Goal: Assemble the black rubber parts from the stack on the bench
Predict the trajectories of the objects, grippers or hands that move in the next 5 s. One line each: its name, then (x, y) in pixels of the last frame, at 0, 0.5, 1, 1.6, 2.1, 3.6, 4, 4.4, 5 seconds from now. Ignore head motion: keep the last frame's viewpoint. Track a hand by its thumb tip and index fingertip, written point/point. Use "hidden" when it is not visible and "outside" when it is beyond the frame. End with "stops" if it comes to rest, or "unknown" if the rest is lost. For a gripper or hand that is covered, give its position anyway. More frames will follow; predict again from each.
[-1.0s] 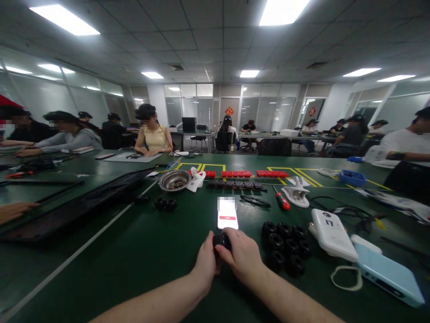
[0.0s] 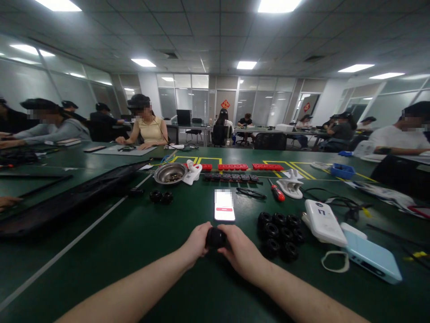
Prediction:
black cylindrical rubber part: (216, 239) (220, 241) (219, 231) stops
left hand: (210, 220)/(213, 233) (212, 220)/(218, 231) (220, 226)/(220, 227) (216, 220)/(218, 223) (220, 224)/(218, 224) stops
right hand: (222, 247)/(218, 229) (220, 249)/(220, 224) (223, 241)/(223, 219) (225, 235)/(224, 222) (223, 237)/(225, 220) (226, 232)/(225, 231) (223, 237)/(224, 224) (222, 241)/(225, 219) (223, 237)/(225, 222)

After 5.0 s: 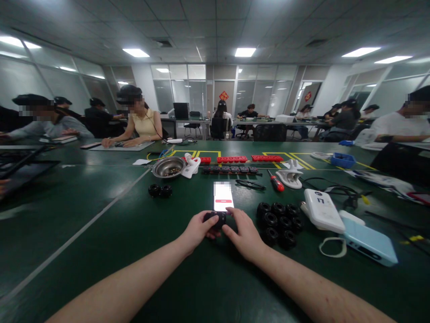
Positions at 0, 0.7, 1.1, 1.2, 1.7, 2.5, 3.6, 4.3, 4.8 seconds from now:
right hand: (222, 227)/(224, 213) (224, 225)/(223, 219) (225, 222)/(224, 223) (223, 226)/(222, 219) (222, 229)/(222, 220) (222, 229)/(224, 210) (222, 227)/(224, 228) (221, 234)/(221, 217) (220, 233)/(220, 218)

